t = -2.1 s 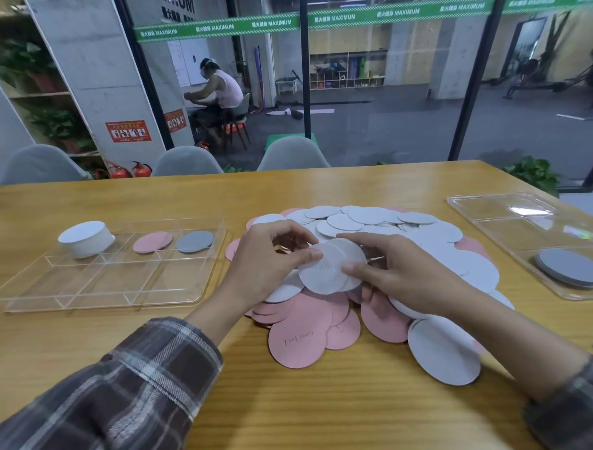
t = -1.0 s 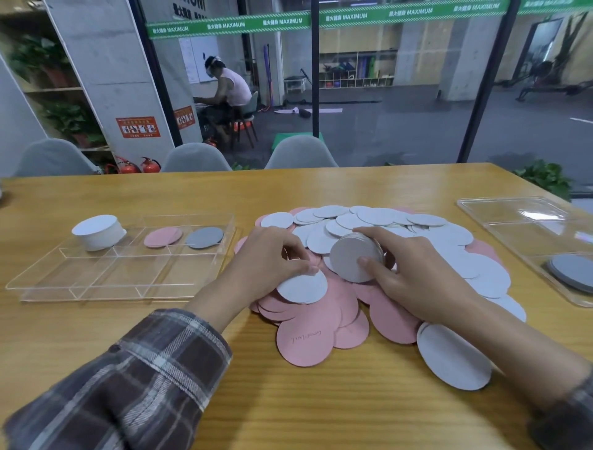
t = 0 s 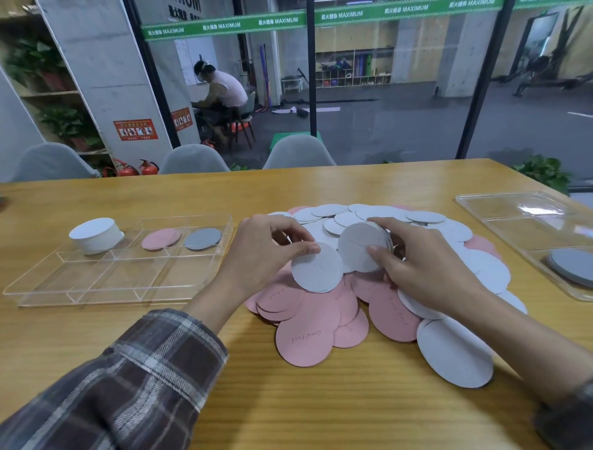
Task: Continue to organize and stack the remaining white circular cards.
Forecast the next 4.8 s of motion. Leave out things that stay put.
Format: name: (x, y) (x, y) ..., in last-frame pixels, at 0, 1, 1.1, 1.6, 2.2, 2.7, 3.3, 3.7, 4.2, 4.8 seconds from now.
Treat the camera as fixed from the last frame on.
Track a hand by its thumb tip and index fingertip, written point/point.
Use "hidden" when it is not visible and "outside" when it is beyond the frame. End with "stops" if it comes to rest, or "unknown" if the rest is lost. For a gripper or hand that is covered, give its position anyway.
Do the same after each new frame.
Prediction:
stack of white circular cards: (365, 247) (347, 261) (345, 262) (357, 253) (352, 258) (355, 256) (377, 239) (377, 240) (358, 248) (386, 237)
white circular card: (317, 267) (336, 269) (339, 269) hidden hidden hidden hidden hidden hidden hidden
white circular card: hidden (319, 283) (319, 283) (330, 265) (334, 257) hidden hidden hidden hidden hidden
white circular card: hidden hidden hidden hidden hidden hidden (327, 254) (336, 258) (345, 253) hidden
left hand: (318, 247)/(311, 244) (336, 251)/(323, 248) (338, 250)/(325, 248) (320, 251)/(321, 249) (323, 243)/(318, 241) (326, 244)/(325, 246) (328, 265)/(317, 259) (319, 257)/(322, 233) (330, 247)/(329, 235) (349, 267)/(337, 249)
right hand: (371, 245)/(362, 223) (349, 263)/(336, 240) (346, 264)/(333, 242) (366, 247)/(353, 237) (356, 253)/(342, 236) (359, 252)/(353, 234) (380, 238)/(378, 218) (381, 237)/(376, 218) (359, 248)/(353, 226) (389, 238)/(383, 218)

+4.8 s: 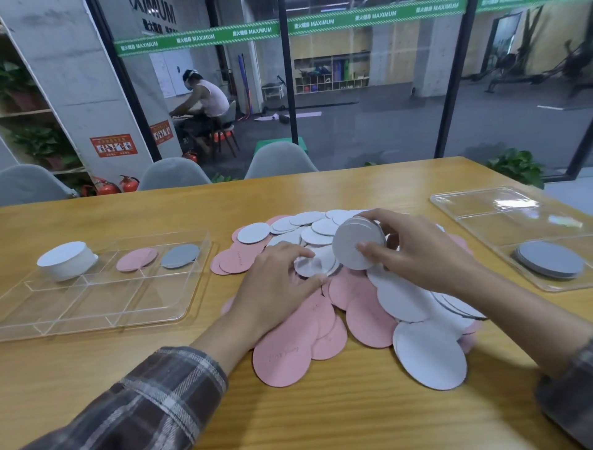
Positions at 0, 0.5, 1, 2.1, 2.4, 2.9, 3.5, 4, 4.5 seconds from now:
stack of white circular cards: (359, 243) (374, 244) (359, 253) (364, 252) (365, 251) (367, 250) (353, 261) stops
white circular card: (314, 261) (317, 261) (335, 258) hidden hidden hidden hidden hidden hidden
white circular card: hidden hidden hidden (317, 261) (316, 261) (314, 256) (339, 261) (344, 262) hidden
left hand: (325, 275)/(313, 258) (323, 279)/(314, 249) (348, 280)/(329, 261) (322, 273)/(312, 262) (320, 280)/(309, 259) (297, 255)/(299, 239) (320, 259)/(313, 255) (326, 265)/(317, 265) (326, 258)/(320, 247)
right hand: (362, 244)/(355, 224) (380, 243)/(376, 216) (363, 253)/(354, 236) (368, 251)/(363, 234) (370, 249)/(366, 232) (372, 248)/(367, 233) (352, 263)/(348, 239) (359, 256)/(352, 236) (357, 255)/(349, 242)

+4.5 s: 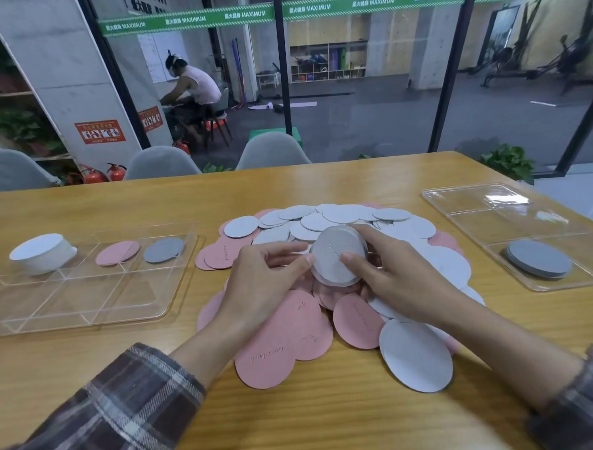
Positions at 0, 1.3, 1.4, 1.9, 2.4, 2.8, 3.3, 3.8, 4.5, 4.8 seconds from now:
stack of white circular cards: (338, 255) (354, 245) (354, 245) (336, 252) (346, 248) (345, 250) (345, 250) (349, 247) (340, 253) (340, 255)
white circular card: hidden (301, 256) (296, 251) (326, 254) hidden hidden hidden hidden hidden hidden
white circular card: hidden hidden hidden hidden (275, 239) (277, 246) (287, 246) (301, 254) (337, 257) hidden
left hand: (313, 255)/(308, 243) (285, 254)/(288, 247) (278, 251)/(280, 238) (313, 260)/(305, 246) (285, 254)/(277, 240) (283, 256)/(282, 254) (297, 264)/(279, 259) (288, 247)/(286, 229) (287, 240)/(286, 232) (276, 241)/(248, 213)
right hand: (345, 252)/(338, 239) (360, 242)/(353, 224) (360, 241)/(354, 223) (339, 254)/(330, 231) (349, 250)/(347, 220) (349, 252)/(348, 220) (349, 254)/(347, 220) (349, 251)/(350, 220) (340, 257)/(339, 226) (341, 259)/(340, 227)

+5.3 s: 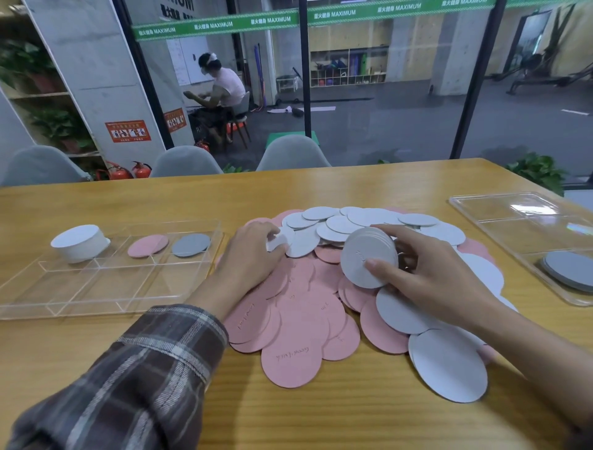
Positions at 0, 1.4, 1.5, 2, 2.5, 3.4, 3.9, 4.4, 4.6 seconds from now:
white circular card: (273, 240) (361, 270) (365, 265) hidden hidden hidden hidden hidden hidden
white circular card: (300, 240) hidden hidden (305, 242) (325, 253) (362, 263) hidden hidden hidden
left hand: (284, 245)/(276, 233) (357, 253)/(346, 235) (342, 240)/(331, 231) (314, 255)/(301, 245) (311, 256)/(321, 234) (348, 256)/(343, 244) (318, 256)/(304, 230) (322, 256)/(321, 243) (318, 263)/(315, 243)
right hand: (369, 262)/(368, 231) (360, 271)/(359, 235) (366, 265)/(367, 231) (372, 262)/(375, 229) (375, 258)/(379, 228) (366, 272)/(366, 235) (373, 259)/(378, 226) stops

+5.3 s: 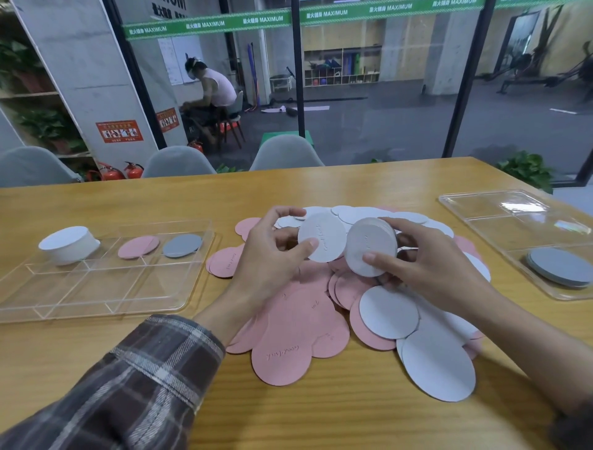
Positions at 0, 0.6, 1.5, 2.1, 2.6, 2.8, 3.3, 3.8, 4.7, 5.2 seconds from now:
white circular card: (322, 238) (353, 255) hidden hidden hidden hidden hidden hidden hidden hidden
white circular card: hidden hidden (306, 240) (314, 253) (350, 264) (352, 263) hidden hidden hidden hidden
white circular card: hidden hidden hidden hidden hidden hidden hidden (315, 231) (318, 238) (311, 254)
left hand: (315, 240)/(305, 217) (347, 256)/(334, 239) (311, 252)/(307, 243) (300, 236)/(301, 226) (341, 249)/(330, 236) (343, 247)/(333, 237) (349, 248)/(345, 228) (346, 253)/(344, 225) (306, 247)/(305, 243) (290, 241)/(298, 235)
right hand: (365, 256)/(367, 226) (357, 264)/(360, 228) (375, 253)/(377, 219) (377, 252)/(375, 220) (361, 263)/(363, 224) (357, 271)/(361, 225) (359, 267)/(362, 227) (360, 264)/(363, 229) (369, 256)/(371, 225) (368, 259)/(370, 226)

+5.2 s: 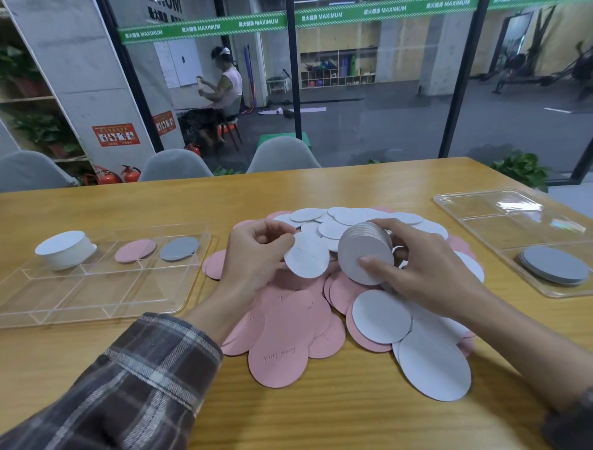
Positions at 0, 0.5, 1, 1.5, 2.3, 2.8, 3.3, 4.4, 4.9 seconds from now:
stack of white circular cards: (365, 252) (363, 253) (362, 256) (379, 245) (365, 252) (365, 251) (375, 241) (363, 254) (364, 254)
white circular card: (307, 255) (345, 263) hidden hidden hidden hidden hidden hidden hidden
white circular card: (382, 316) (382, 316) (382, 316) (380, 322) (353, 260) hidden hidden hidden hidden
white circular card: (433, 364) (433, 364) (433, 364) (433, 364) (433, 364) (433, 364) (425, 355) (351, 265) hidden
left hand: (286, 242)/(293, 236) (333, 260)/(338, 240) (351, 256)/(347, 236) (376, 324)/(384, 293) (331, 258)/(320, 257) (343, 259)/(330, 263) (422, 357)/(407, 314) (340, 255)/(336, 239) (341, 249)/(348, 240)
right hand: (363, 259)/(365, 227) (357, 270)/(358, 232) (356, 270)/(359, 231) (377, 253)/(377, 220) (360, 270)/(361, 231) (363, 263)/(365, 231) (372, 252)/(377, 220) (357, 275)/(357, 234) (360, 267)/(360, 234)

